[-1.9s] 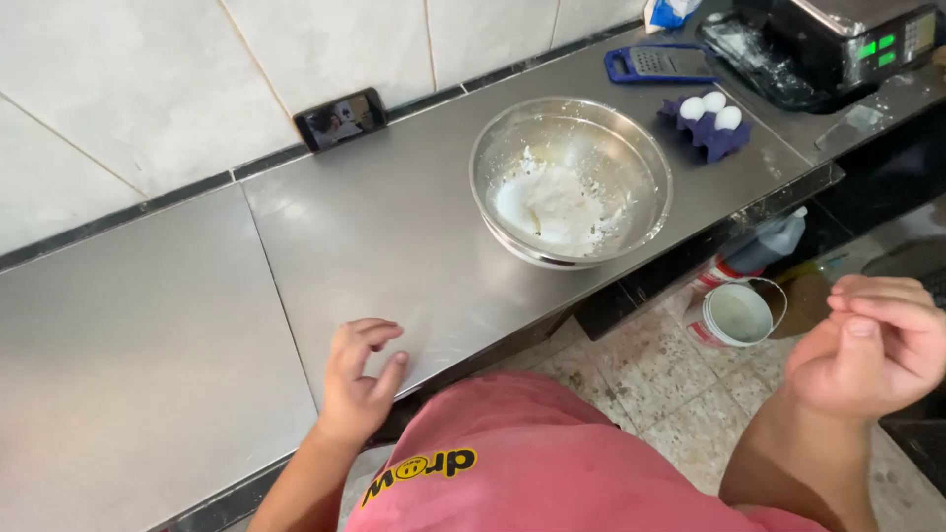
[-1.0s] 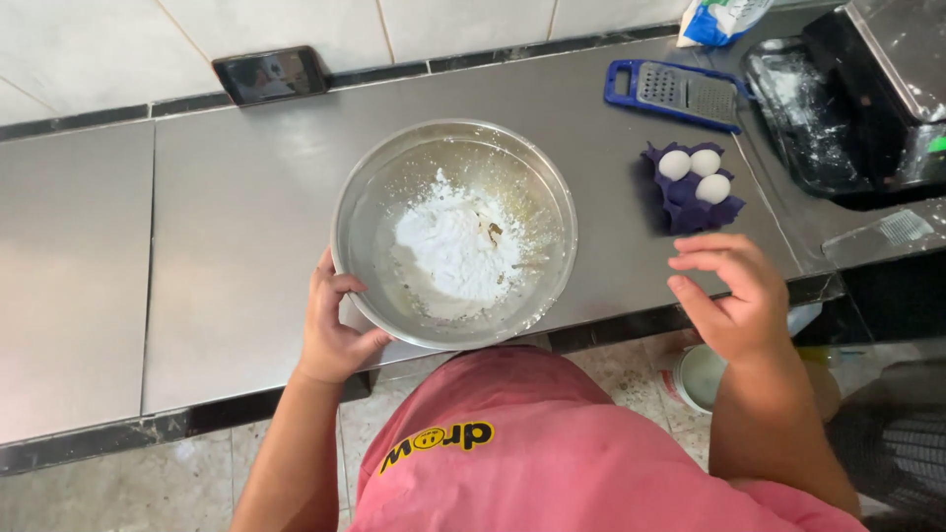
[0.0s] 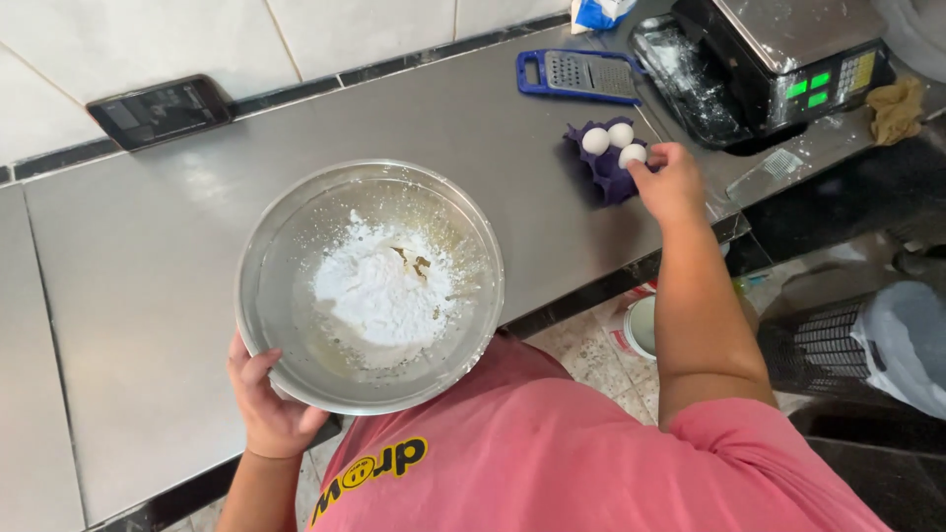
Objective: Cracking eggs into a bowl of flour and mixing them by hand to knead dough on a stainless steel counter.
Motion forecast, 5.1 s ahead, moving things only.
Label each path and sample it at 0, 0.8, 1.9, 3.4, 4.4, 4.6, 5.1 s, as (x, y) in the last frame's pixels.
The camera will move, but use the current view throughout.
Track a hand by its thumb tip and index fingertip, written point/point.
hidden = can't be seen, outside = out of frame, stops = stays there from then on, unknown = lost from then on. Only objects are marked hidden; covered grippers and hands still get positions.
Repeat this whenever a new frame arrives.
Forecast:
stainless steel mixing bowl: (371, 287) (356, 270) (355, 283) (326, 286) (324, 294) (329, 290) (320, 295)
flour and dough mixture: (384, 291) (365, 277) (357, 299) (373, 278) (354, 288) (361, 282) (364, 282)
left hand: (331, 402)/(277, 351) (345, 386)/(271, 345) (334, 391)/(269, 347) (330, 364)/(265, 312) stops
right hand: (633, 161)/(653, 153) (627, 163)/(649, 154) (576, 181)/(581, 159) (415, 278)/(360, 271) (362, 327)/(341, 266) (383, 300)/(348, 278) (389, 280)/(378, 242)

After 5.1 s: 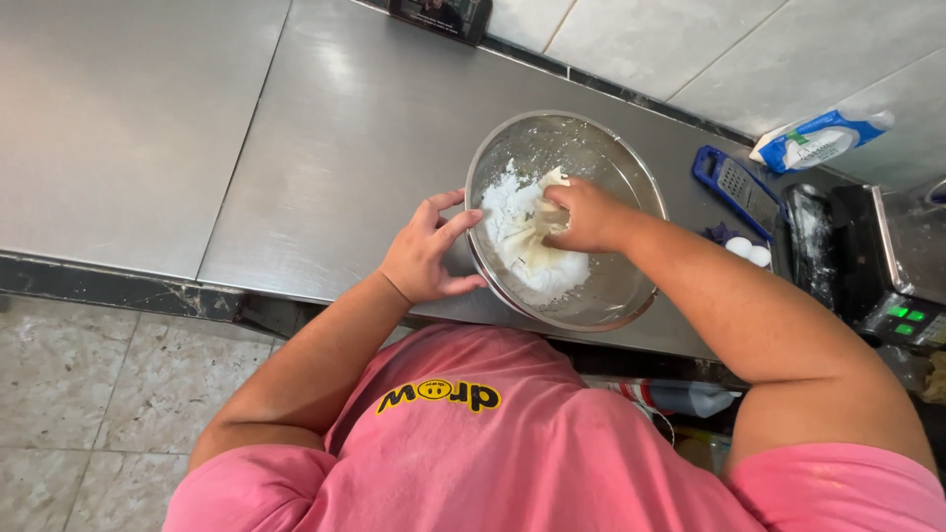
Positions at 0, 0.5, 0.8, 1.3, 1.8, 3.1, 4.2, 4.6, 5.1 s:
flour and dough mixture: (532, 233) (524, 220) (529, 238) (530, 235) (530, 238) (530, 245) (519, 253) (513, 238) (503, 237)
left hand: (492, 281)/(482, 208) (490, 281)/(478, 205) (483, 285)/(473, 213) (504, 300)/(474, 227) (468, 280)/(472, 206) (484, 158)/(510, 125) (487, 168)/(514, 134) (485, 163)/(510, 128) (480, 161)/(502, 130)
right hand: (544, 245)/(551, 211) (486, 274)/(476, 228) (541, 270)/(528, 241) (565, 306)/(543, 228) (541, 255)/(536, 232) (554, 308)/(508, 292) (553, 334)/(535, 299) (513, 284)/(505, 268) (511, 300)/(468, 242)

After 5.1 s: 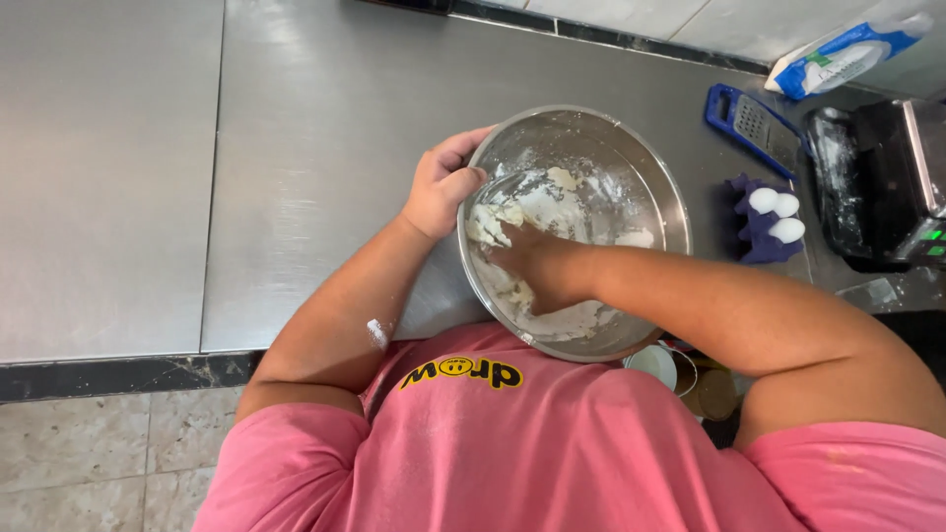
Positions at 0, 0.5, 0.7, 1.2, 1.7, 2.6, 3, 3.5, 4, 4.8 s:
flour and dough mixture: (520, 244) (534, 263) (547, 253) (529, 242) (539, 248) (541, 253) (528, 257) (515, 243) (533, 282) (527, 250)
right hand: (538, 311)/(483, 254) (560, 277)/(546, 279) (567, 252)/(574, 245) (544, 325)/(497, 274) (561, 294)/(531, 289) (596, 327)/(563, 285) (538, 277)/(525, 251) (521, 307)/(491, 217) (551, 311)/(529, 301) (577, 322)/(521, 292)

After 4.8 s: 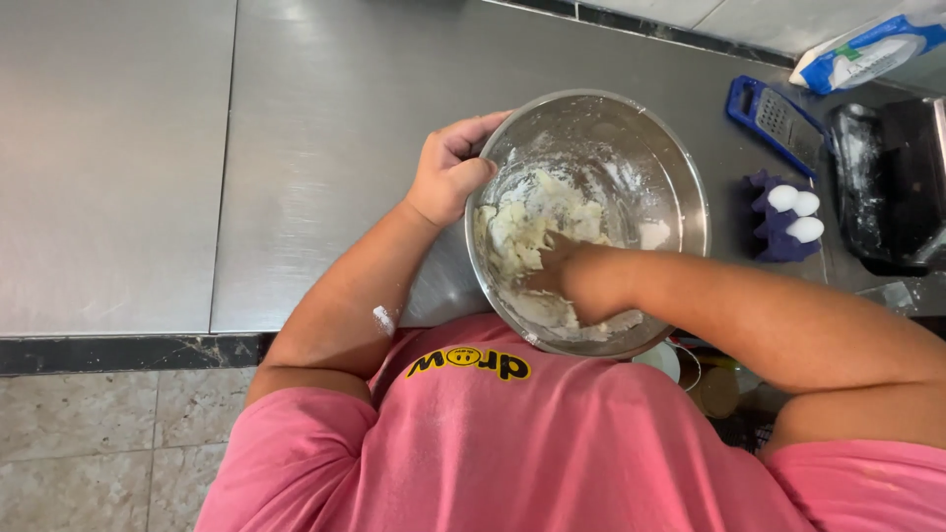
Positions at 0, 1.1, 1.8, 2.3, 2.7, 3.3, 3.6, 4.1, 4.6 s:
stainless steel mixing bowl: (587, 225) (589, 222) (588, 218) (587, 218) (587, 217) (585, 211) (586, 214) (580, 215) (576, 209)
flour and dough mixture: (535, 239) (544, 238) (525, 231) (529, 247) (541, 252) (555, 247) (546, 250) (520, 239) (528, 227)
right hand: (583, 314)/(527, 282) (615, 293)/(567, 253) (547, 221)/(533, 227) (576, 302)/(511, 281) (595, 280)/(535, 275) (626, 301)/(587, 260) (596, 300)/(560, 261) (520, 241)/(508, 235) (551, 292)/(521, 243)

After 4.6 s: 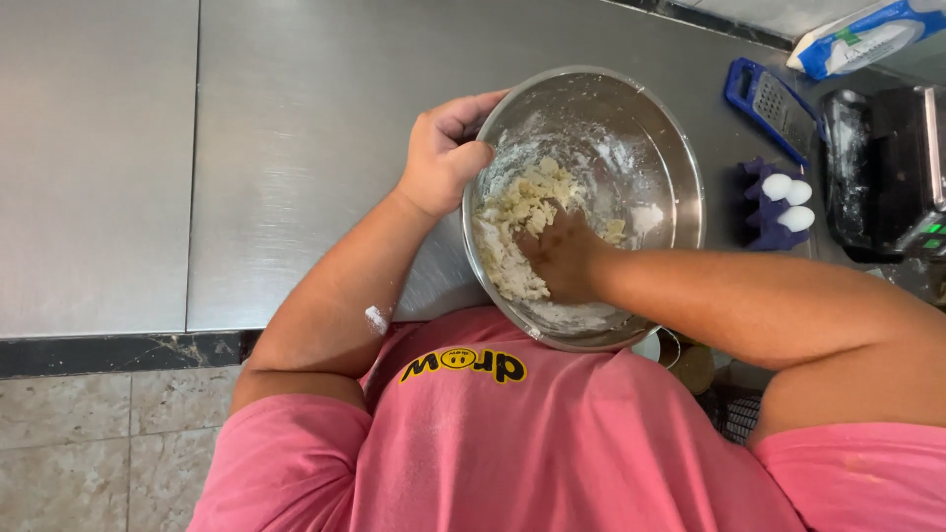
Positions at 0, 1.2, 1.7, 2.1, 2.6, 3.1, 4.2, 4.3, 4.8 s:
flour and dough mixture: (525, 219) (528, 234) (528, 224) (542, 231) (527, 227) (526, 231) (534, 218) (520, 211) (534, 247)
right hand: (547, 287)/(517, 235) (557, 267)/(525, 216) (515, 198)/(511, 181) (615, 274)/(562, 230) (521, 204)/(513, 182) (583, 272)/(545, 225) (577, 241)/(571, 174) (545, 261)/(543, 183) (556, 315)/(510, 273)

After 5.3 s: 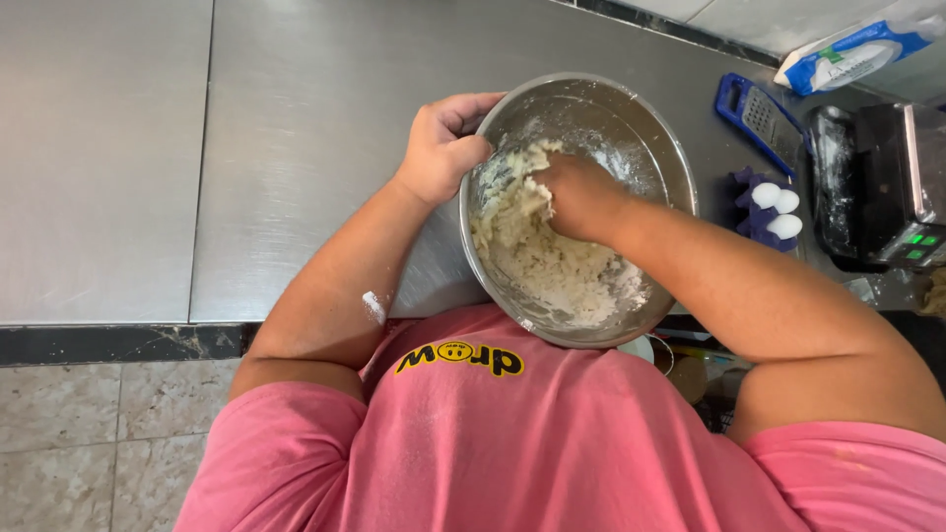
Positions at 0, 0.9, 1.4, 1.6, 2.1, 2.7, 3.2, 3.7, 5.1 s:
flour and dough mixture: (523, 219) (522, 229) (537, 224) (531, 237) (521, 220) (514, 260) (519, 272) (507, 215) (536, 222)
right hand: (538, 198)/(517, 193) (541, 243)/(539, 247) (585, 295)/(557, 226) (583, 308)/(546, 265) (534, 224)/(526, 223) (545, 313)/(515, 277) (530, 280)/(529, 273) (511, 225)/(491, 190) (578, 309)/(559, 256)

